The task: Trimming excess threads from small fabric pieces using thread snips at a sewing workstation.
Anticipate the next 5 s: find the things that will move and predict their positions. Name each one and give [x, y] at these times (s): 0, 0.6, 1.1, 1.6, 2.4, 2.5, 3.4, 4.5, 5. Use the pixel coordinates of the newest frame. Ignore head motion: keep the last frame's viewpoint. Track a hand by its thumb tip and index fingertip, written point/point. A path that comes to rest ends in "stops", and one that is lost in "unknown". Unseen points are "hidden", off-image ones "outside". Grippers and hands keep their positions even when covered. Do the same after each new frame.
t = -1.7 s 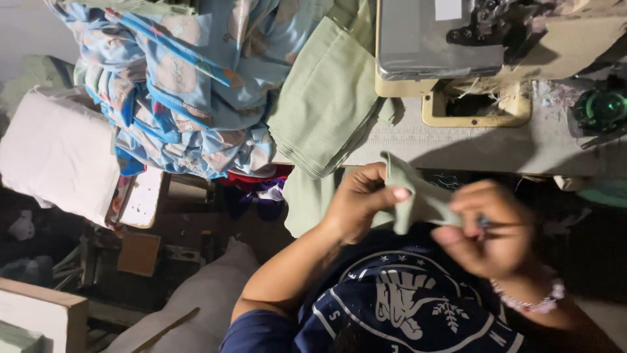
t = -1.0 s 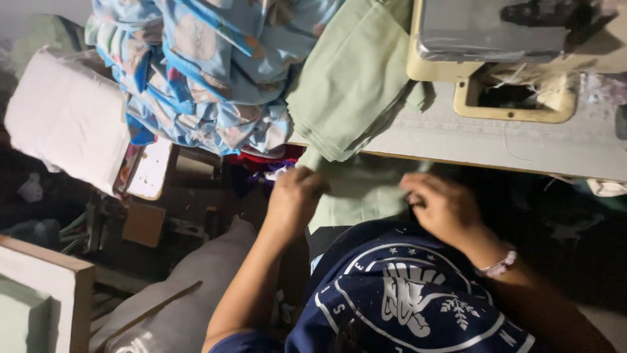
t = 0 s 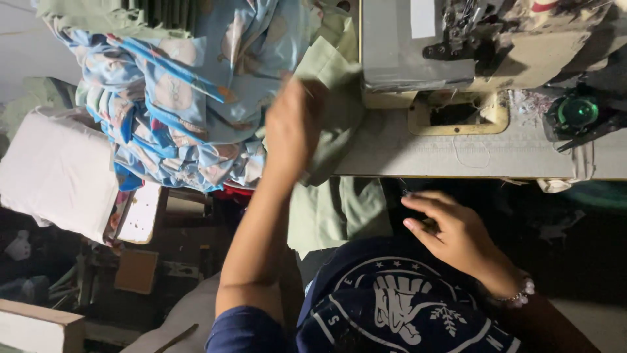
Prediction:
light green fabric piece: [328, 98] [426, 184] [407, 185] [409, 184] [410, 190] [412, 192] [407, 191] [438, 204] [418, 196]
small thread snips: hidden [487, 195] [435, 202] [429, 203] [429, 205] [465, 204] [441, 197] [462, 231] [461, 204]
left hand: [309, 101]/[312, 99] [404, 188]/[396, 199] [403, 178]/[391, 193] [404, 182]/[402, 191] [410, 187]/[409, 190] [408, 192]/[409, 196] [404, 180]/[395, 200] [434, 204]/[427, 216] [417, 203]/[408, 201]
right hand: [410, 222]/[408, 202] [458, 201]/[475, 176] [426, 210]/[432, 197] [421, 210]/[429, 201] [426, 211]/[429, 202] [439, 205]/[446, 186] [431, 200]/[437, 188] [444, 228]/[457, 230] [433, 208]/[434, 182]

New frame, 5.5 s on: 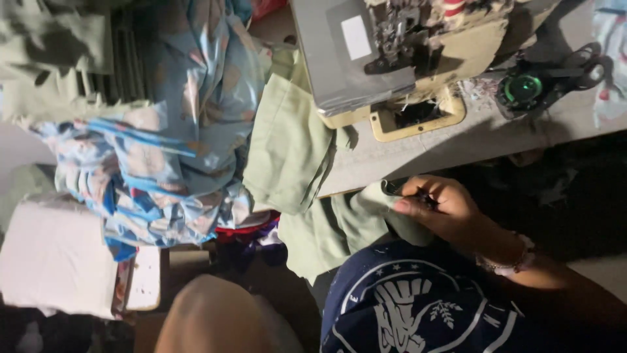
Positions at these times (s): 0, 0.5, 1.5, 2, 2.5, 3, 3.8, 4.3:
light green fabric piece: [392, 208] [404, 187] [427, 181] [416, 203] [376, 164] [371, 165] [397, 196] [396, 192]
small thread snips: [427, 199] [448, 171] [472, 156] [467, 177] hidden hidden [452, 168] [422, 200]
left hand: [403, 210]/[395, 166] [332, 191]/[330, 165] [378, 217]/[357, 163] [393, 202]/[394, 180] [363, 165]/[368, 176] [366, 169]/[369, 176] [382, 195]/[382, 214] [388, 190]/[389, 204]
right hand: [398, 200]/[404, 205] [423, 172]/[424, 181] [443, 165]/[449, 168] [441, 182]/[444, 183] unknown

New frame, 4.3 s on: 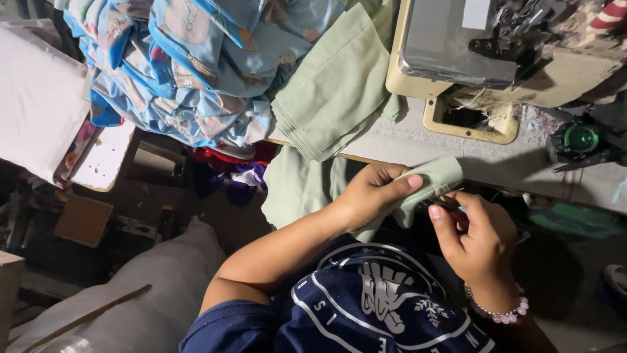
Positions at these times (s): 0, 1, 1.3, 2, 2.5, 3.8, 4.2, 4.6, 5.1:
light green fabric piece: [423, 187] [421, 183] [423, 186] [419, 181] [435, 196] [426, 183] [429, 192] [416, 184] [415, 180]
small thread snips: [448, 205] [446, 200] [445, 199] [442, 199] [443, 224] hidden [497, 192] [438, 201] [435, 198]
left hand: [417, 182]/[410, 196] [417, 184]/[406, 199] [420, 188]/[406, 203] [417, 187]/[406, 201] [426, 197]/[424, 204] [415, 174]/[402, 187] [421, 187]/[401, 202] [410, 172]/[403, 189] [409, 174]/[400, 190]
right hand: [438, 206]/[446, 197] [435, 204]/[449, 195] [435, 203]/[447, 195] [432, 203]/[443, 198] [430, 219]/[444, 214] [418, 255]/[418, 258] [459, 183]/[478, 157] [426, 200]/[437, 188] [423, 195]/[434, 189]

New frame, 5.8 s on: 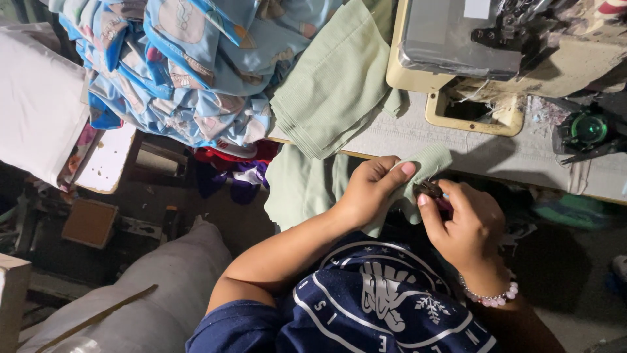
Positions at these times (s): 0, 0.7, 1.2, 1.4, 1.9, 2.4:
light green fabric piece: [417, 176] [419, 174] [417, 170] [418, 170] [435, 177] [419, 175]
left hand: [410, 166]/[404, 185] [411, 167]/[407, 185] [407, 166]/[404, 182] [409, 166]/[404, 183] [418, 179]/[414, 193] [412, 168]/[407, 186]

